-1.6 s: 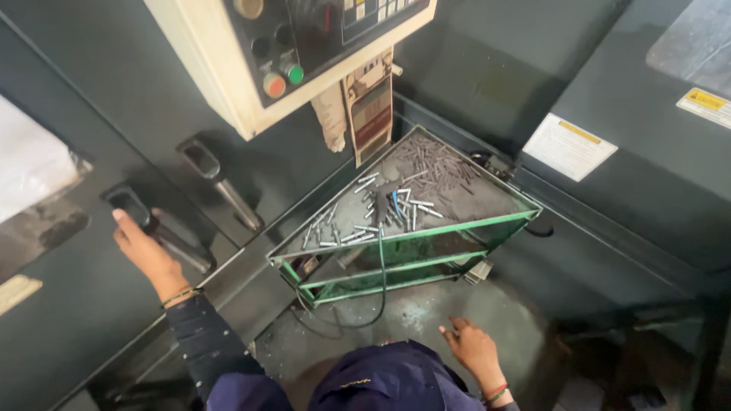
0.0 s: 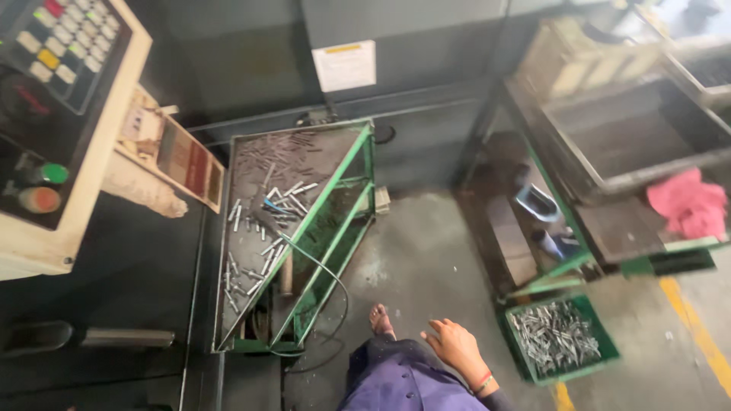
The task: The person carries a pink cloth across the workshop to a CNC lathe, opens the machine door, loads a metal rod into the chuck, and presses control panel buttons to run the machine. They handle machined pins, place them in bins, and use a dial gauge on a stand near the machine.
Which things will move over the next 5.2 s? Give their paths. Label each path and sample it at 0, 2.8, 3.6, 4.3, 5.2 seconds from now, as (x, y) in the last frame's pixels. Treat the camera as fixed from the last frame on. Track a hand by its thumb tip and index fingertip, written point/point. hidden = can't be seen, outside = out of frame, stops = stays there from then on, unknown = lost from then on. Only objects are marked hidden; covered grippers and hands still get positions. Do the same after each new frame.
dark grey sliding lathe door with window and steel handle: (405, 32) (405, 32) (405, 32) outside outside
dark unmachined metal rod: hidden (309, 171) (399, 162) (466, 108) (466, 106)
right hand: (424, 334)/(432, 323) (309, 174)/(304, 170) (400, 157)/(393, 153) (461, 112)/(467, 105) (462, 110)/(468, 101)

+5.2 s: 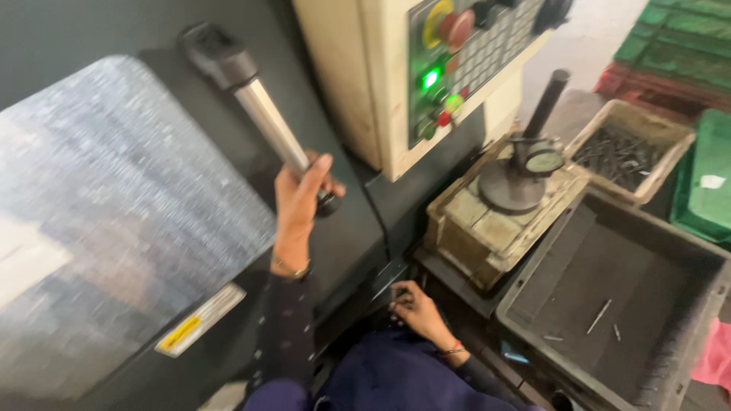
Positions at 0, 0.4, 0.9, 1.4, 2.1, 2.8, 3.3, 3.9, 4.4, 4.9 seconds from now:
dark grey sliding lathe door with window and steel handle: (148, 234) (169, 249) (73, 347) outside outside outside outside outside stops
dark unmachined metal rod: (395, 297) (425, 354) (395, 260) (354, 182) (372, 188) (371, 187) (368, 187) (366, 189) (373, 197) (373, 196)
left hand: (326, 160)/(322, 169) (328, 150)/(323, 157) (173, 274)/(174, 292) outside outside outside outside (79, 357)/(48, 384) (174, 177)/(164, 173) (181, 171)/(174, 166)
right hand: (394, 306)/(394, 287) (420, 361)/(421, 341) (397, 264)/(399, 245) (355, 182)/(357, 174) (372, 187)/(377, 177) (373, 187)/(378, 177) (369, 187)/(373, 178) (367, 189)/(372, 180) (373, 198)/(378, 187) (375, 197)/(379, 187)

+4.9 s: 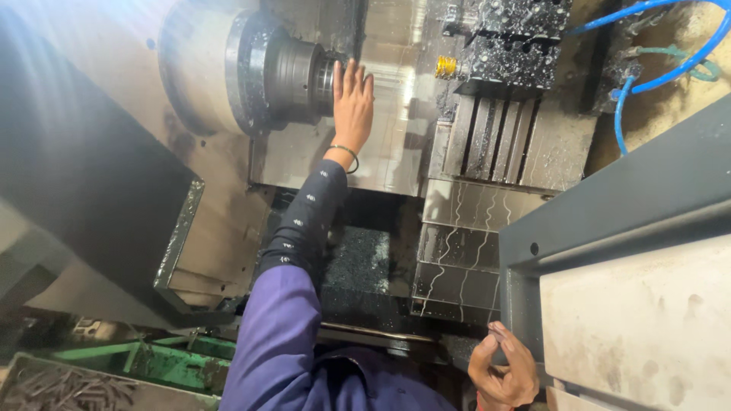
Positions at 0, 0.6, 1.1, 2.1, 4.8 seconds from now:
dark grey sliding lathe door with window and steel handle: (69, 188) (69, 188) (69, 188) (3, 163) hidden
dark unmachined metal rod: (495, 332) (495, 329) (497, 328) (353, 93) (350, 92)
small machined metal pin: (351, 82) (410, 116) (367, 182) hidden hidden
left hand: (367, 95)/(367, 85) (408, 127)/(410, 119) (361, 184)/(360, 178) outside unknown
right hand: (495, 332)/(512, 338) (497, 323)/(512, 329) (503, 314)/(516, 317) (368, 93)/(364, 81) outside

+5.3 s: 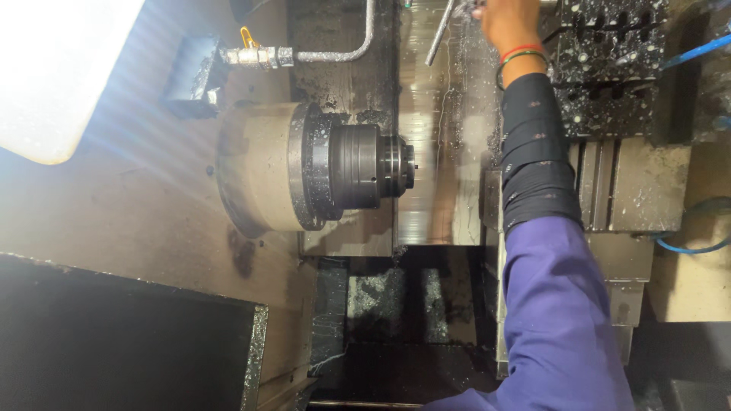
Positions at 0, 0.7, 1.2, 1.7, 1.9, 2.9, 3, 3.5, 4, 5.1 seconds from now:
dark grey sliding lathe door with window and steel handle: hidden (96, 283) (144, 318) outside outside hidden hidden hidden hidden hidden

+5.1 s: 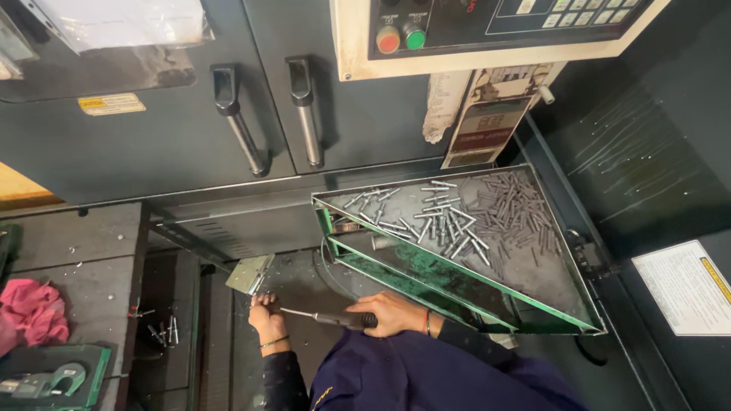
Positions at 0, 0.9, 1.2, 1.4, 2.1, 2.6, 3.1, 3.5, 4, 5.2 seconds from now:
small machined metal pin: (270, 304) (278, 297) (281, 296) (281, 288) (357, 285) (487, 351) outside outside outside outside
black air blow gun with blue trigger: (348, 320) (354, 317) (355, 315) (372, 295) (446, 227) stops
left hand: (251, 285)/(249, 288) (268, 276)/(262, 273) (275, 275)/(270, 271) (275, 274)/(274, 266) (355, 269)/(365, 270) (486, 351)/(490, 337) outside (504, 398)/(506, 398) (490, 393)/(493, 391) (493, 395)/(495, 389)
right hand: (367, 333)/(347, 311) (371, 330)/(355, 308) (372, 329)/(354, 305) (379, 310)/(367, 281) (419, 251)/(439, 237) (483, 361)/(497, 355) outside outside outside outside

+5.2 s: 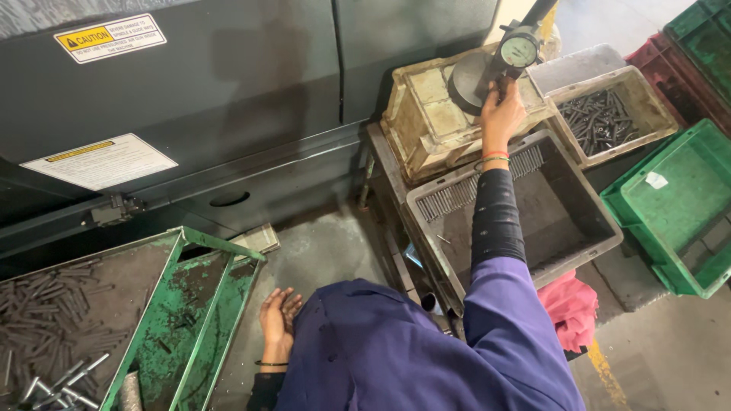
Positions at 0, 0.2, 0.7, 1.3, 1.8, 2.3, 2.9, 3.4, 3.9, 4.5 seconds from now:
small machined metal pin: (501, 87) (501, 88) (499, 89) (499, 88) (509, 182) (480, 186) (475, 182) hidden hidden hidden
left hand: (281, 293)/(279, 286) (281, 294)/(278, 287) (282, 292)/(279, 285) (284, 293)/(281, 286) (275, 292)/(275, 285) (283, 285)/(283, 278) (291, 296)/(288, 288) (278, 352)/(276, 345) outside outside
right hand: (493, 80)/(503, 71) (493, 81)/(501, 74) (491, 82)/(499, 75) (490, 78)/(498, 71) (514, 166)/(521, 162) (481, 180)/(484, 171) (474, 177)/(479, 165) (293, 308)/(278, 300) outside outside

